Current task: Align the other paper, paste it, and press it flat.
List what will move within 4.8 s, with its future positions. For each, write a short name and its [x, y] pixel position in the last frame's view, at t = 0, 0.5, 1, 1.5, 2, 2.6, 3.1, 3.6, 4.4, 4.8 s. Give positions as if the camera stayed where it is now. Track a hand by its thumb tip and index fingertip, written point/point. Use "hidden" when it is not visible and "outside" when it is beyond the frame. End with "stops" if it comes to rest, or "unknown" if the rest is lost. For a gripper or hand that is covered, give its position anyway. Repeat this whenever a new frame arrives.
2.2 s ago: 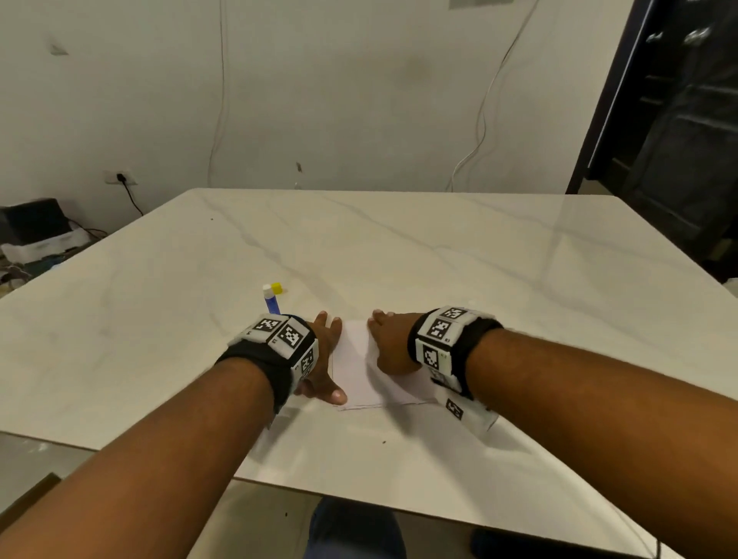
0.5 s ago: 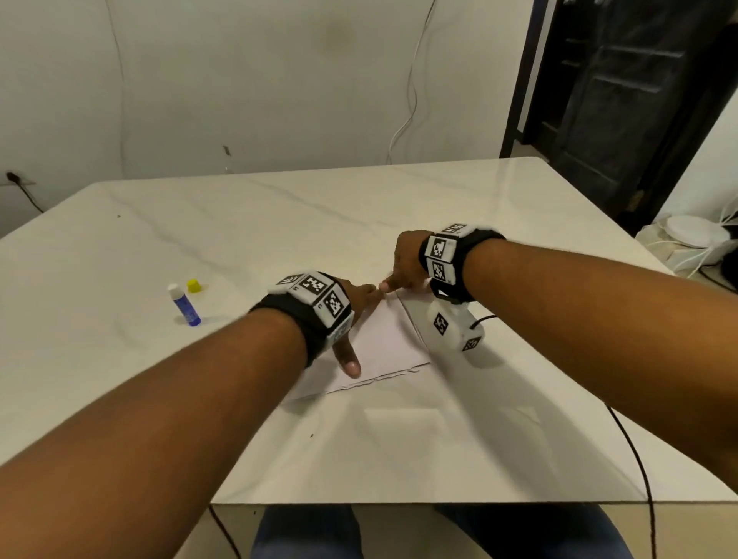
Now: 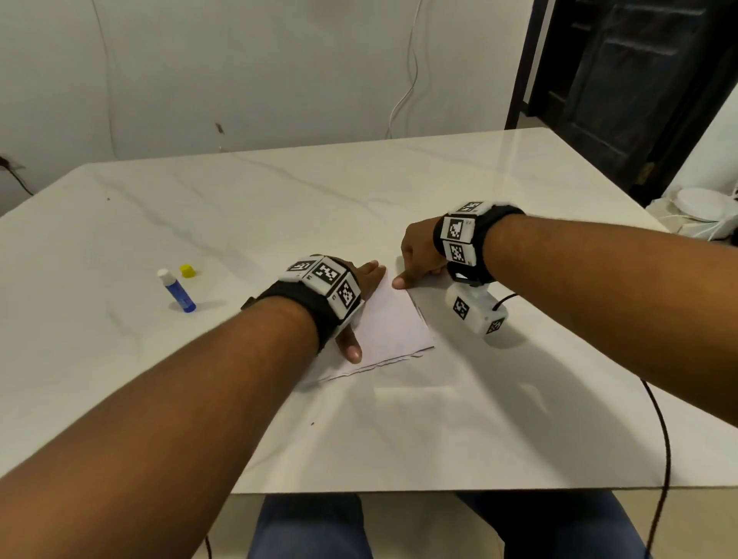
left hand: [350, 358]/[383, 262] [362, 342]/[377, 262] [364, 310]/[382, 256] [350, 360]/[382, 261] [367, 355]/[376, 270] [377, 348]/[355, 270] [280, 393]/[264, 292] [278, 393]/[269, 297] [297, 326]/[276, 290] [295, 301]/[277, 287]
right hand: [390, 285]/[424, 273] [419, 341]/[443, 316] [380, 299]/[428, 287] [380, 287]/[423, 289] [397, 316]/[390, 273] [401, 319]/[391, 265] [396, 323]/[390, 272] [303, 386]/[304, 323] [395, 343]/[393, 265] [393, 347]/[392, 265]

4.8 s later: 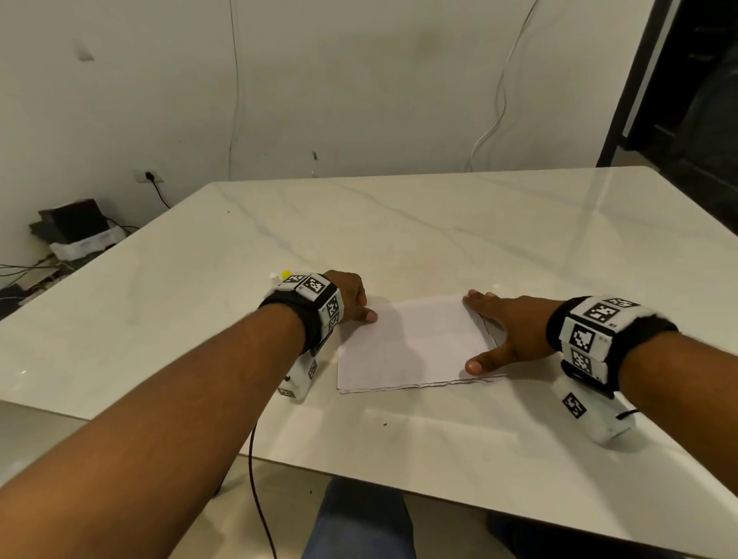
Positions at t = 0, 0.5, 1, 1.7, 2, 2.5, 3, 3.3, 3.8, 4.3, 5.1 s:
white glued paper sheets: [415, 342] [415, 342] [410, 337] [388, 298] [413, 305] [410, 324] [440, 296] [446, 306] [435, 309] [441, 291] [485, 311]
left hand: [376, 314]/[360, 300] [362, 311]/[347, 308] [381, 297]/[353, 297] [364, 223]/[368, 229] [415, 243]/[408, 204] [462, 246]/[442, 247] [423, 204]/[404, 162] [417, 194]/[419, 200] [421, 228]/[392, 163] [391, 222]/[395, 227] [388, 329]/[384, 322]
right hand: [465, 368]/[469, 292] [468, 361]/[469, 293] [464, 356]/[466, 295] [464, 254]/[483, 261] [466, 241]/[474, 240] [453, 279]/[477, 293] [477, 222]/[478, 222] [458, 237]/[468, 236] [520, 272]/[520, 267] [516, 295]/[523, 305] [482, 252]/[477, 249]

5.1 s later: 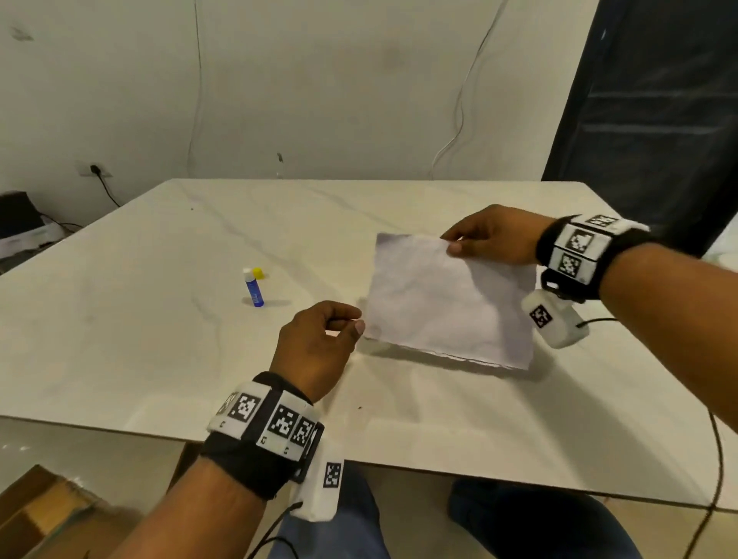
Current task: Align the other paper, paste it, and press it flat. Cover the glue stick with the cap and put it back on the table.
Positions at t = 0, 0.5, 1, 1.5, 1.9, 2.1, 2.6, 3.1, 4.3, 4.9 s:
white glued paper sheets: [450, 300] [432, 333] [442, 328] stops
blue glue stick: [254, 288] [254, 288] [254, 288] [254, 289] [294, 256] [398, 226] [440, 231] stops
left hand: [362, 318]/[359, 312] [358, 324]/[357, 317] [330, 315]/[327, 310] [273, 286]/[249, 290] [311, 260]/[306, 263] [415, 231]/[416, 230] [451, 238]/[454, 235] [445, 242]/[453, 235] stops
right hand: [446, 249]/[442, 247] [420, 281]/[421, 278] [454, 353]/[447, 345] [442, 359]/[442, 355] [441, 318]/[435, 320] [447, 239]/[432, 254] [461, 239]/[444, 250] [461, 244]/[448, 250] [460, 246]/[447, 243] [465, 238]/[446, 245]

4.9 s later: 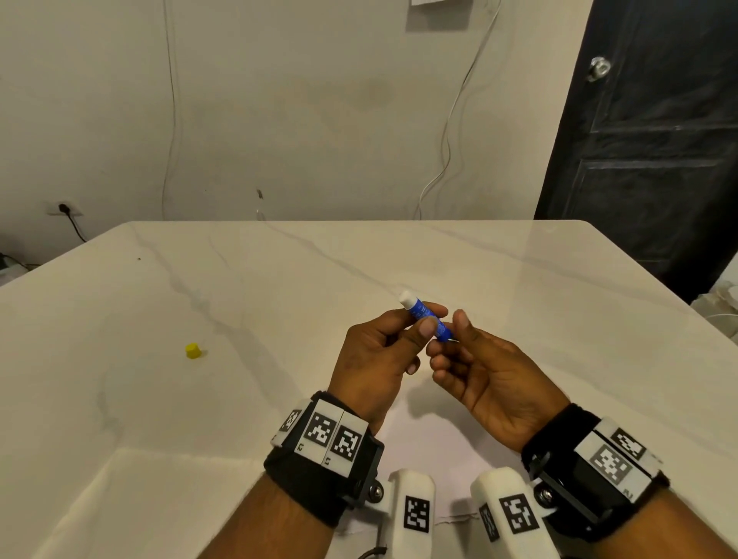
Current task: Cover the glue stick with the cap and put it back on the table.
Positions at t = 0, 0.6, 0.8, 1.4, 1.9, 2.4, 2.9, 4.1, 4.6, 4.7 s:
blue glue stick: [427, 316] [426, 316] [425, 315] [422, 311] [423, 313] [428, 309] [411, 322] [426, 321] [433, 323] [436, 323]
yellow glue stick cap: [193, 350] [193, 350] [193, 350] [193, 350] [193, 350] hidden hidden [408, 309] [410, 306] [414, 304]
left hand: [428, 320]/[440, 314] [428, 320]/[442, 315] [428, 318]/[440, 313] [425, 319]/[439, 313] [430, 319]/[439, 314] [311, 294]/[304, 288] [200, 349]/[207, 341] [397, 300]/[405, 295] [401, 307]/[413, 288] [403, 306]/[417, 286]
right hand: [456, 319]/[431, 327] [455, 324]/[432, 333] [453, 338]/[437, 323] [449, 326]/[431, 325] [455, 334]/[439, 327] [459, 333]/[433, 315] [454, 349]/[422, 332] [452, 328]/[434, 324] [458, 320]/[429, 342] [458, 315]/[431, 350]

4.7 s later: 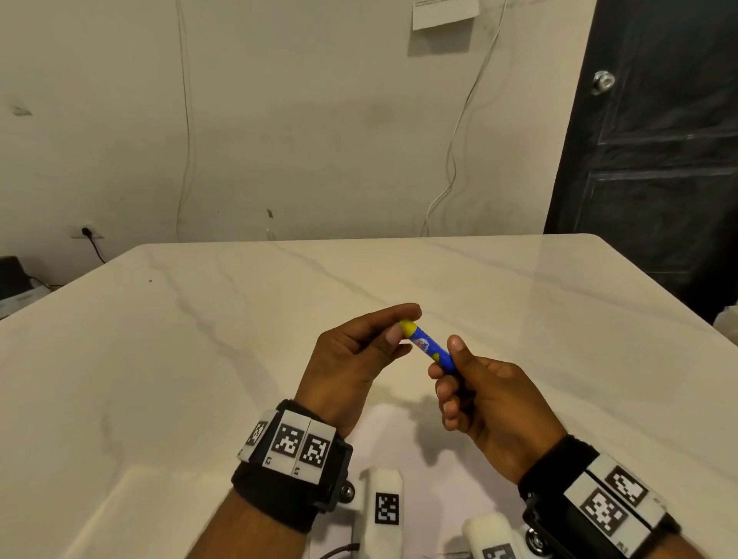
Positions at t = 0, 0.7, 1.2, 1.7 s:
blue glue stick: [430, 347] [303, 354] [309, 364] [306, 365]
yellow glue stick cap: [407, 327] [300, 331] [303, 341] [303, 344]
left hand: [396, 330]/[410, 309] [308, 342]/[310, 326] [311, 354]/[312, 331] [298, 370]/[283, 323]
right hand: [453, 338]/[426, 374] [443, 349]/[419, 367] [442, 356]/[421, 370] [478, 353]/[455, 362]

